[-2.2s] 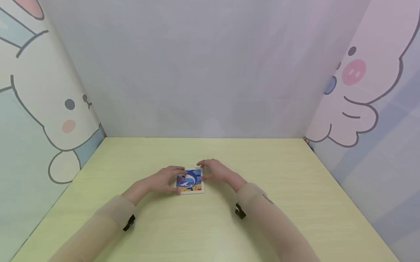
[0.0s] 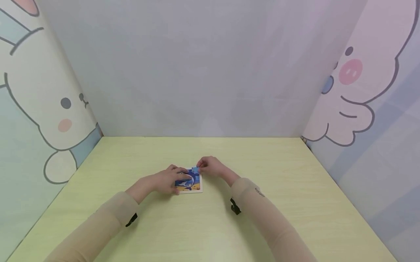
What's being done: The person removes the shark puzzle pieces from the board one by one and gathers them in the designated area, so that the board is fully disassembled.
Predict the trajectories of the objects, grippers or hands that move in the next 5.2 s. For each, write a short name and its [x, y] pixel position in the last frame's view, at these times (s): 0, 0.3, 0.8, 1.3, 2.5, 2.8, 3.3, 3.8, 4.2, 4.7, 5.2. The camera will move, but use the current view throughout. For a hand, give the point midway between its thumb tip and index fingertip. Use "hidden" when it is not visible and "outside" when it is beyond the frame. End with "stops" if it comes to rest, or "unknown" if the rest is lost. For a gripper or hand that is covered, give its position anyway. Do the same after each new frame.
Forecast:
light blue corner puzzle piece: [196, 170] [199, 166] [215, 162] [236, 161] [240, 166] stops
left hand: [185, 187] [184, 188] [184, 188] [184, 187] [179, 182] [177, 183] stops
right hand: [197, 170] [200, 166] [217, 161] [238, 160] [244, 161] [239, 159] [222, 159] [201, 164] [193, 173] stops

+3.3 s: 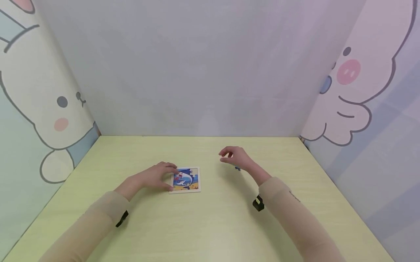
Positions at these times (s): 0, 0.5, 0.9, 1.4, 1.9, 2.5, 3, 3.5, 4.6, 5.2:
dark blue edge puzzle piece: [186, 171] [186, 171] [186, 171] [186, 172] [186, 170] [186, 171] [186, 170] [186, 170] [191, 166] [209, 159]
right hand: [220, 158] [199, 164] [191, 172] [190, 174] [190, 174] [190, 171] [188, 170] [188, 171] [194, 166] [212, 160]

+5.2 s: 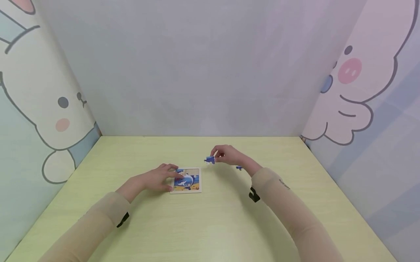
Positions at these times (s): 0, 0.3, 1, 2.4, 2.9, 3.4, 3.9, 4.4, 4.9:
dark blue edge puzzle piece: [210, 159] [218, 162] [225, 165] hidden [226, 166] stops
right hand: [212, 160] [221, 162] [229, 165] [196, 164] [184, 169] [181, 175] stops

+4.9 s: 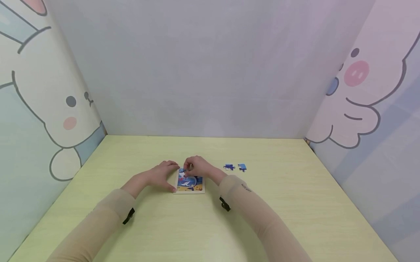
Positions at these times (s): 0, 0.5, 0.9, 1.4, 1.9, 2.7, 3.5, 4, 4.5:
blue and white shark-nose puzzle piece: [182, 172] [183, 172] [183, 171] [191, 168] [207, 163] [215, 165] stops
right hand: [183, 175] [183, 172] [183, 171] [191, 167] [207, 162] [215, 164] [216, 161] [214, 163] [205, 172]

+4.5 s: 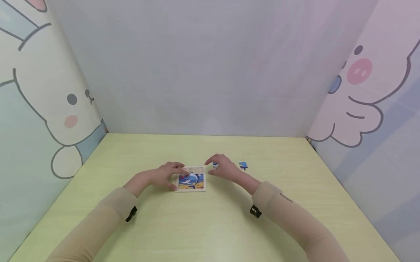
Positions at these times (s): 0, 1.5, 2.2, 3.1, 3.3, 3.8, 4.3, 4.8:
blue striped edge puzzle piece: [199, 178] [200, 177] [200, 177] [200, 177] [200, 177] [200, 176] [203, 170] [216, 167]
left hand: [182, 184] [181, 184] [182, 183] [182, 184] [183, 186] [185, 188] [185, 188] [187, 191]
right hand: [206, 170] [200, 180] [200, 177] [199, 176] [199, 176] [199, 176] [203, 169] [218, 166]

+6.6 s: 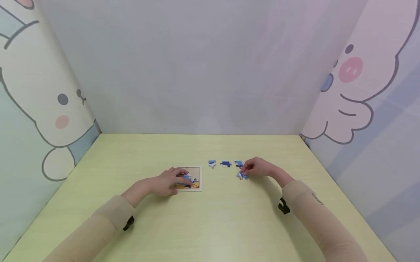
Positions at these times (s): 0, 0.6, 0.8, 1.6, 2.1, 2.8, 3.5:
left hand: [183, 190] [181, 185] [179, 179] stops
right hand: [245, 175] [241, 170] [235, 169] [203, 167] [192, 174] [186, 178] [186, 177]

